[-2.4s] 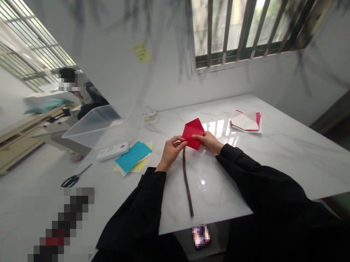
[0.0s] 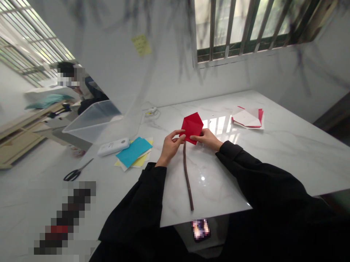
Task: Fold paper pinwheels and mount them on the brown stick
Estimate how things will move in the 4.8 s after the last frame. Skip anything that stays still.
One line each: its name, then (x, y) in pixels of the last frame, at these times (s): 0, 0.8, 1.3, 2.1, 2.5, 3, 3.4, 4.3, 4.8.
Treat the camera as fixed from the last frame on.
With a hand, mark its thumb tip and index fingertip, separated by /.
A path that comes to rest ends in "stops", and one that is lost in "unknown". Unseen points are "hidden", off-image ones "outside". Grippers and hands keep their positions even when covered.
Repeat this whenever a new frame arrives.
left hand: (187, 135)/(185, 132) (188, 137)/(187, 136) (187, 136)/(186, 133) (185, 136)/(184, 135) (186, 137)/(181, 129) (181, 132)/(181, 133) (184, 135)/(182, 133) (186, 136)/(182, 138) (185, 136)/(181, 138)

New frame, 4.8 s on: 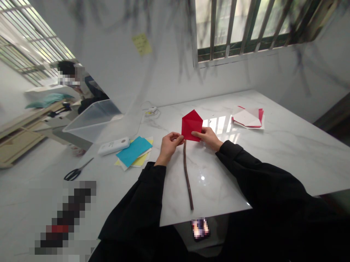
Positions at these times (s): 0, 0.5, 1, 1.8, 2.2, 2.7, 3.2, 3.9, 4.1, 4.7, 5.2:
folded red paper: (192, 126) (191, 126) (191, 126) (191, 128) (188, 131) (188, 139) (188, 142) (178, 137) (177, 136) (183, 126) (184, 124)
left hand: (185, 136)/(181, 137) (185, 136)/(182, 134) (186, 137)/(183, 135) (185, 134)/(179, 130) (183, 134)/(177, 128) (186, 141)/(184, 131) (185, 141)/(182, 130) (177, 134)/(170, 128) (177, 133)/(169, 127) (174, 130)/(174, 131) (181, 133)/(178, 132)
right hand: (191, 133)/(193, 133) (191, 133)/(191, 135) (192, 133)/(191, 134) (190, 135)/(194, 138) (203, 118)/(193, 128) (193, 128)/(189, 132) (191, 134)/(192, 135) (188, 141)/(186, 137) (188, 139)/(187, 137) (192, 131)/(191, 132) (192, 130)/(192, 130)

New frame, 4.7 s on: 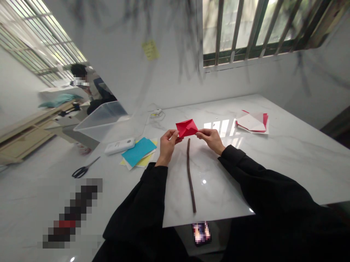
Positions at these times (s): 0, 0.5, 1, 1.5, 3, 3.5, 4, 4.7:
folded red paper: (187, 129) (189, 126) (187, 126) (188, 127) (188, 139) (190, 140) (189, 138) (191, 141)
left hand: (179, 132)/(178, 133) (185, 135)/(182, 134) (184, 135)/(177, 131) (183, 135)/(178, 130) (187, 138)/(183, 132) (186, 136)/(185, 135) (190, 140)/(188, 138) (192, 141)/(191, 138)
right hand: (196, 133)/(195, 134) (196, 133)/(196, 132) (196, 133)/(197, 134) (196, 133)/(198, 137) (193, 139)/(194, 139) (192, 143)/(192, 141) (193, 140)/(194, 137) (195, 136)/(195, 136)

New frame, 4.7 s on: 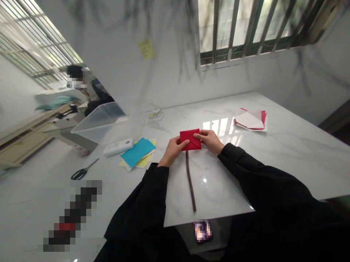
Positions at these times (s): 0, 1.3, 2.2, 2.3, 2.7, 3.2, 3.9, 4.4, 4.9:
small metal pin: hidden hidden (206, 130) (205, 133) (201, 136) (193, 142) stops
right hand: (194, 135)/(194, 135) (215, 125)/(214, 125) (206, 130)/(207, 129) (204, 132)/(206, 133) (200, 134)/(202, 133) (194, 142)/(194, 142) stops

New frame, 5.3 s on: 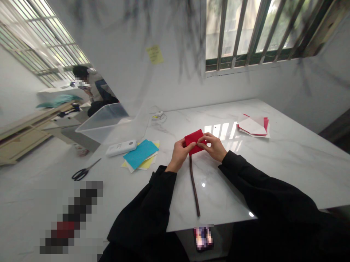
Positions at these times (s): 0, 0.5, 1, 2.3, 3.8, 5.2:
folded red paper: (195, 141) (195, 141) (195, 141) (197, 143) (206, 139) (204, 144)
brown stick: (193, 181) (193, 181) (193, 181) (193, 181) (193, 181) (180, 174)
left hand: (197, 142)/(196, 139) (198, 143)/(197, 138) (198, 142)/(196, 139) (198, 143)/(197, 140) (193, 147)/(192, 140) (197, 150)/(200, 143)
right hand: (198, 144)/(198, 144) (199, 144)/(198, 144) (198, 142)/(199, 144) (198, 143)/(197, 140) (205, 140)/(204, 137) (203, 143)/(203, 141)

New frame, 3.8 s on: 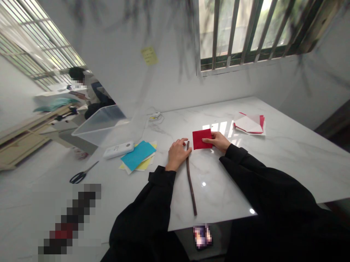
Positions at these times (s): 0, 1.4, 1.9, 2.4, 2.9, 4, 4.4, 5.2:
folded red paper: (202, 139) (200, 144) (199, 142) (199, 141) (204, 136) (193, 128) stops
brown stick: (189, 179) (177, 174) (177, 174) (178, 174) (180, 168) (179, 163) stops
left hand: (190, 148)/(189, 140) (194, 151)/(197, 143) (194, 152)/(196, 143) (195, 152)/(196, 139) (193, 149)/(195, 145) (187, 143)/(188, 143) stops
right hand: (202, 140)/(201, 137) (200, 143)/(200, 141) (200, 143)/(199, 139) (199, 142)/(198, 137) (204, 136)/(205, 131) (208, 139)/(206, 143) (206, 141)/(202, 133) (205, 142)/(202, 142)

